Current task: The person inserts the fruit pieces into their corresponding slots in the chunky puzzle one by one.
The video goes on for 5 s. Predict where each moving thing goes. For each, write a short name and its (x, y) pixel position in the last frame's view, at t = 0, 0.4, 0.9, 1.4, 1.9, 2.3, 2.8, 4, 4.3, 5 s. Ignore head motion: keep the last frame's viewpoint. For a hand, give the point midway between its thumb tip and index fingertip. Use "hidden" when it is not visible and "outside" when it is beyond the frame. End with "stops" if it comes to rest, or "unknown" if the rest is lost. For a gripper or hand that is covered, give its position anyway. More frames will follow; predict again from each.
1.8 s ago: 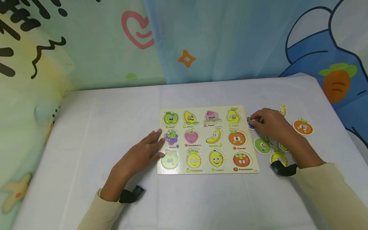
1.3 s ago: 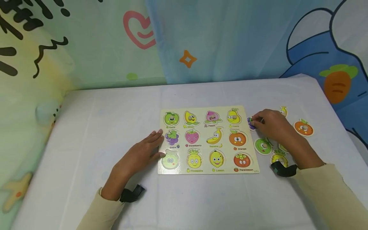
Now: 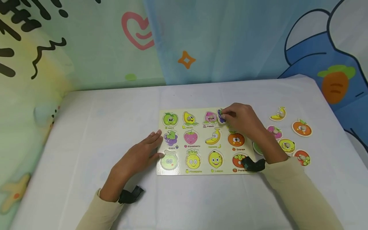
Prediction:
purple grape puzzle piece: (221, 116) (212, 120) (201, 124) (190, 127) (180, 132) (173, 136) stops
right hand: (228, 115) (220, 117) (208, 122) (197, 126) (187, 130) (181, 135) (181, 137) (179, 135) (179, 136) (187, 129)

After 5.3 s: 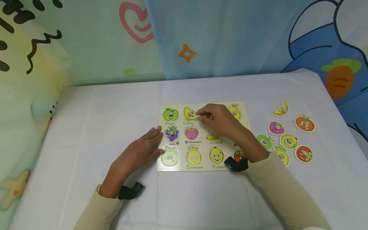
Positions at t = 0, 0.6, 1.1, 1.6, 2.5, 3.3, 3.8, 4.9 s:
pink strawberry puzzle piece: (277, 128) (277, 128) (277, 128) (277, 128) (275, 128) (253, 122) (241, 124) (207, 129)
right hand: (204, 117) (241, 115) (264, 114) (281, 122) (278, 127) (259, 121) (247, 122) (213, 128)

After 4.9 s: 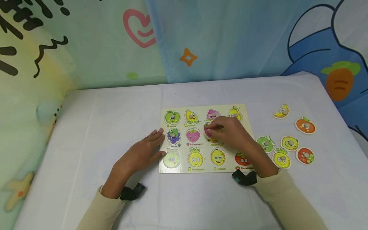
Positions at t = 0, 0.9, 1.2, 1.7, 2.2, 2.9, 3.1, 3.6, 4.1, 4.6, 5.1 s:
pink strawberry puzzle piece: (208, 130) (194, 134) stops
right hand: (214, 129) (202, 133) (200, 133) (198, 133) (198, 133) (198, 133) (202, 128) (212, 122) (243, 106) (279, 95) (299, 95)

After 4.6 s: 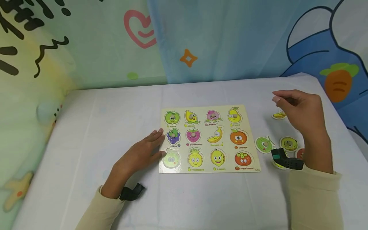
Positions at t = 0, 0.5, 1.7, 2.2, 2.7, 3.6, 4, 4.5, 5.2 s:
yellow banana puzzle piece: (280, 114) (280, 114) (280, 114) (280, 113) (273, 113) (253, 117) (240, 122) (232, 127) (219, 136)
right hand: (278, 96) (298, 96) (286, 113) (286, 113) (277, 113) (258, 118) (247, 122) (238, 126) (227, 134)

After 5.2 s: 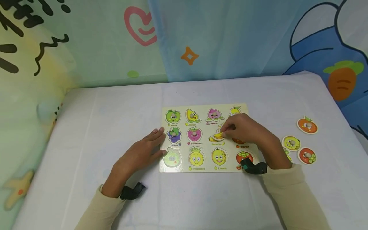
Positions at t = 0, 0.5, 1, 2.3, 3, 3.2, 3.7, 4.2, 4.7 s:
right hand: (229, 133) (224, 137) (224, 137) (254, 113) (294, 104) (302, 105) (316, 112) (313, 122) (309, 126)

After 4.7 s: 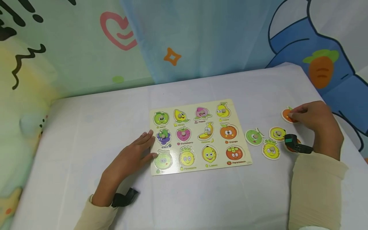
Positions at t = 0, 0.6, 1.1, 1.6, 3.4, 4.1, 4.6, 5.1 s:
orange fruit puzzle piece: (290, 115) (268, 112) (244, 118) (234, 126) (228, 131) stops
right hand: (294, 116) (271, 112) (249, 118) (240, 125) (231, 131) (232, 131) (233, 129) (248, 124)

